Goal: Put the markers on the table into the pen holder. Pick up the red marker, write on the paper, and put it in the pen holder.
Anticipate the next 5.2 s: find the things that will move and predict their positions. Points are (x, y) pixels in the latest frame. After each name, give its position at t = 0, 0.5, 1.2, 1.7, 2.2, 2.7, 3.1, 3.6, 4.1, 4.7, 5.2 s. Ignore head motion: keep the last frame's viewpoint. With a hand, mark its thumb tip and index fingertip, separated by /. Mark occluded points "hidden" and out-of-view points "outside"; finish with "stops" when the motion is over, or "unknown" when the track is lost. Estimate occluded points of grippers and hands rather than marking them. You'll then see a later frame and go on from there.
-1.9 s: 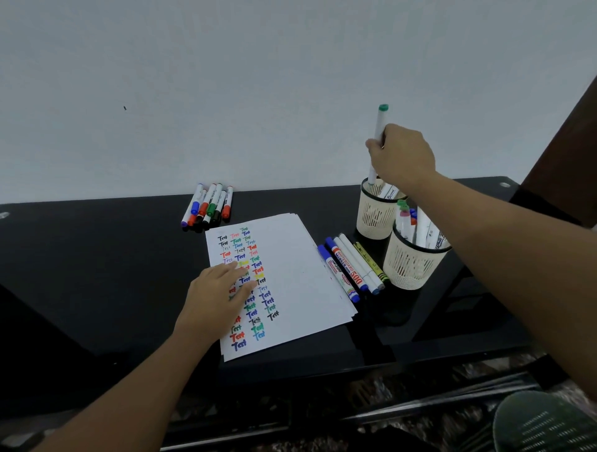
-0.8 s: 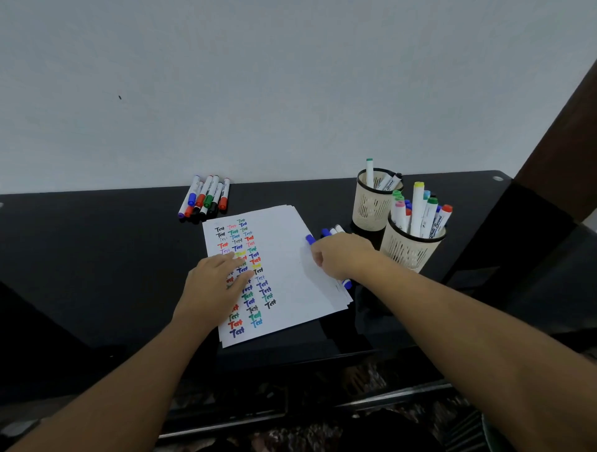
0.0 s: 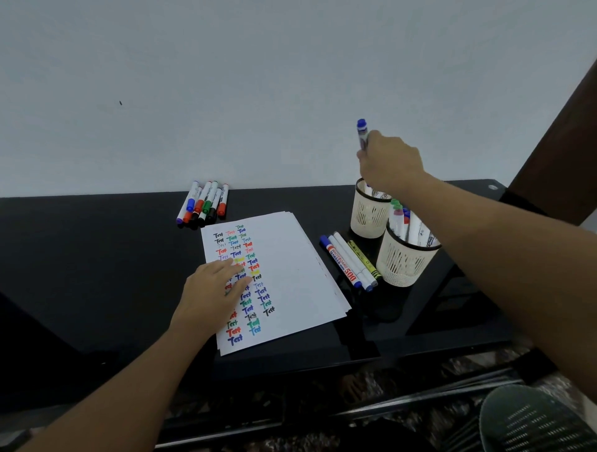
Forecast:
blue-capped whiteboard marker: (365, 149) (363, 165) (360, 184) stops
blue-capped marker with red lettering: (340, 262) (340, 262) (339, 261) (347, 209) (357, 150) (359, 164) (360, 175) (362, 187) stops
red whiteboard marker: (223, 200) (223, 200) (223, 200) (223, 200) (223, 200) (223, 200) (223, 200) (223, 200) (222, 200) (224, 201) (249, 244)
red marker cap: (221, 211) (221, 211) (221, 211) (221, 211) (221, 211) (221, 211) (221, 211) (221, 211) (223, 213) (222, 204) (239, 243)
left hand: (245, 277)/(240, 264) (246, 277)/(240, 264) (245, 277)/(241, 264) (245, 277)/(241, 265) (244, 277)/(241, 264) (245, 277)/(241, 264) (242, 275)/(236, 257) (224, 273)/(214, 252) stops
right hand: (364, 148)/(374, 149) (357, 160)/(364, 157) (338, 257)/(340, 249) (325, 236)/(318, 249) (354, 142)/(364, 143) (362, 166)/(372, 163) (304, 183)/(310, 183) (250, 225)/(233, 213) (234, 217)/(220, 211) (232, 205)/(228, 195) (242, 243)/(246, 243)

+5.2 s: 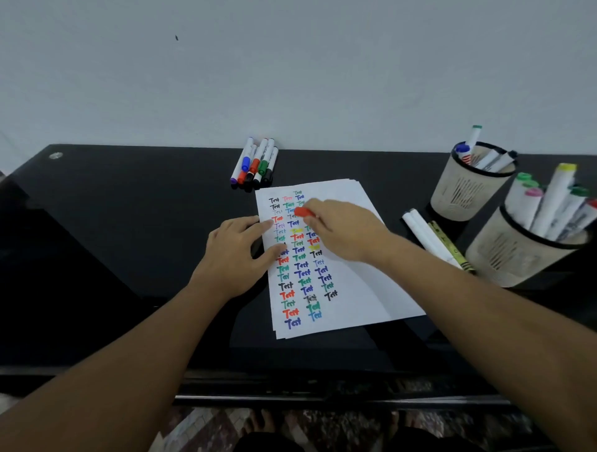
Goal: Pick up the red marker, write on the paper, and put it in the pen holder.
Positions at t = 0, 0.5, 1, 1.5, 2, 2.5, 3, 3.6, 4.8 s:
red whiteboard marker: (313, 215) (307, 244) (342, 226) (364, 267) (388, 290) (377, 293) (377, 292) (379, 290) (384, 289)
red marker cap: (302, 212) (292, 243) (284, 242) (287, 248) (283, 252) stops
left hand: (282, 244)/(269, 218) (280, 251)/(281, 233) (279, 253)/(277, 240) (302, 275)/(314, 254) (307, 281)/(305, 249) stops
right hand: (305, 213)/(308, 213) (294, 245)/(296, 236) (341, 230)/(323, 218) (354, 264)/(349, 258) (352, 291)/(354, 292) (349, 293)/(347, 299) (349, 294)/(349, 298) (354, 293)/(351, 298) (359, 290)/(360, 302)

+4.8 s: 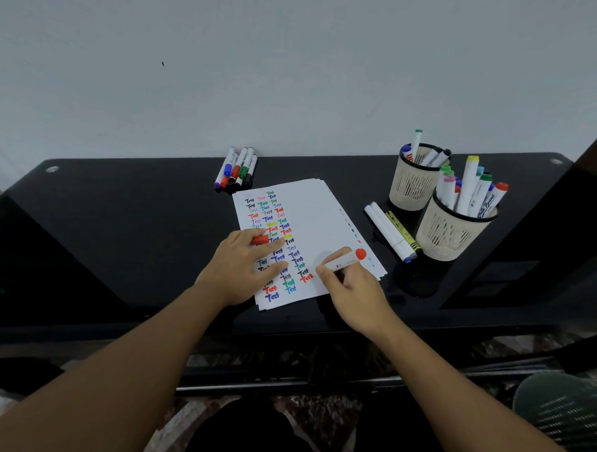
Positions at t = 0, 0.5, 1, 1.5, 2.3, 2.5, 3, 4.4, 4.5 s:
red whiteboard marker: (340, 262) (346, 261) (316, 229) (299, 240) (299, 235) (299, 234) (309, 220) (427, 134) (420, 157)
red marker cap: (260, 240) (260, 240) (263, 242) (264, 241) (280, 226) (285, 222) (298, 207) (423, 158) hidden
left hand: (282, 262)/(280, 238) (261, 246)/(257, 227) (261, 246)/(262, 233) (261, 245)/(260, 231) (271, 251)/(256, 218) (272, 252)/(258, 226) (282, 257)/(266, 226) stops
right hand: (322, 265)/(323, 275) (328, 257)/(320, 251) (307, 228)/(302, 208) (300, 242)/(293, 233) (290, 232)/(268, 206) (292, 235)/(275, 211) (310, 226)/(287, 223) (418, 127)/(433, 126) (418, 125)/(433, 119)

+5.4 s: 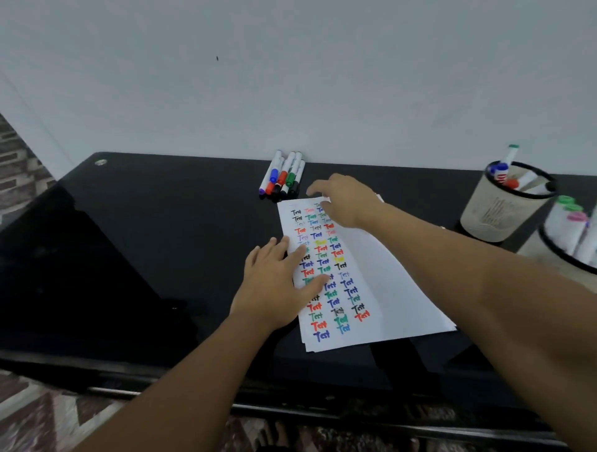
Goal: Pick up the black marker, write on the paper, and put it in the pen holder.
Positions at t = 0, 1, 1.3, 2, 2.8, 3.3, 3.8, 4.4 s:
black whiteboard marker: (298, 177) (309, 174) (353, 241) (338, 271) (378, 271) (407, 272) (418, 311) (408, 310)
black marker cap: (294, 188) (331, 223) (345, 237) (330, 270) (317, 266) (320, 266) (324, 271) (324, 270)
left hand: (327, 275)/(304, 241) (327, 274)/(304, 240) (327, 274)/(306, 238) (322, 280)/(322, 254) (316, 275)/(311, 260) (326, 288)/(341, 266) (350, 325)/(339, 265) (342, 304)/(338, 265)
right hand: (322, 201)/(307, 190) (318, 182)/(307, 164) (346, 243)/(344, 231) (334, 269)/(336, 262) (374, 249)/(355, 231) (393, 266)/(387, 261) (386, 310)/(391, 311) (385, 311)/(384, 328)

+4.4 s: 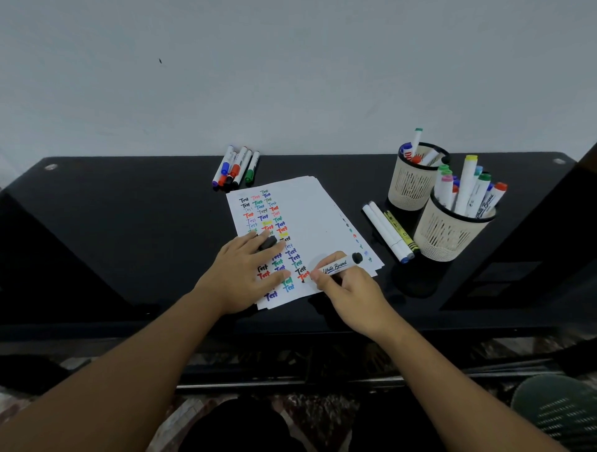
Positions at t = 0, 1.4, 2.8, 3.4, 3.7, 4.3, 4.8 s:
black whiteboard marker: (336, 267) (343, 262) (351, 260) (328, 224) (310, 239) (294, 247) (316, 236)
black marker cap: (268, 243) (267, 243) (268, 243) (265, 236) (268, 237) (279, 244) (302, 224)
left hand: (284, 269)/(282, 239) (284, 270)/(282, 240) (265, 239)/(237, 207) (260, 241)/(261, 226) (261, 242)/(263, 225) (274, 251)/(275, 228) (283, 251)/(269, 227)
right hand: (316, 269)/(318, 284) (322, 265)/(323, 275) (330, 255)/(325, 247) (325, 229)/(319, 207) (311, 241)/(305, 231) (291, 246)/(281, 221) (308, 237)/(292, 211)

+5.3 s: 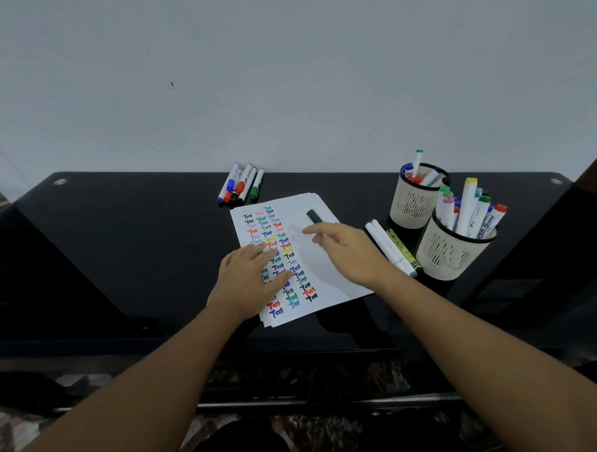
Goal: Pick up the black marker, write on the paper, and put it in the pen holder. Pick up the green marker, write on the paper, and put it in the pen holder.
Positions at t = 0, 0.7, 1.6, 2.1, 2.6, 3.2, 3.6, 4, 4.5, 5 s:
black whiteboard marker: (325, 228) (409, 129) (434, 179) stops
black marker cap: (314, 217) (399, 155) hidden hidden hidden hidden hidden hidden hidden hidden
green whiteboard marker: (257, 185) (257, 185) (257, 185) (257, 185) (257, 185) (259, 184) (263, 205) (267, 231) (257, 243) (298, 226)
green marker cap: (254, 194) (254, 194) (254, 194) (254, 194) (254, 194) (260, 197) (259, 212) (259, 230) (249, 244) (245, 243)
left hand: (288, 269)/(274, 245) (288, 270)/(275, 246) (287, 270)/(274, 247) (284, 264)/(271, 241) (265, 261)/(248, 229) (264, 261)/(249, 229) (264, 260)/(248, 229) (256, 251)/(243, 225) (246, 251)/(247, 238) (243, 247)/(241, 230)
right hand: (324, 235)/(304, 228) (403, 135)/(415, 133) (422, 148)/(431, 144) (359, 157)/(363, 157) (284, 207)/(269, 194) (271, 198)/(254, 188) (258, 200)/(241, 180) (264, 231)/(258, 225) (252, 244)/(261, 244) (298, 207)/(281, 207)

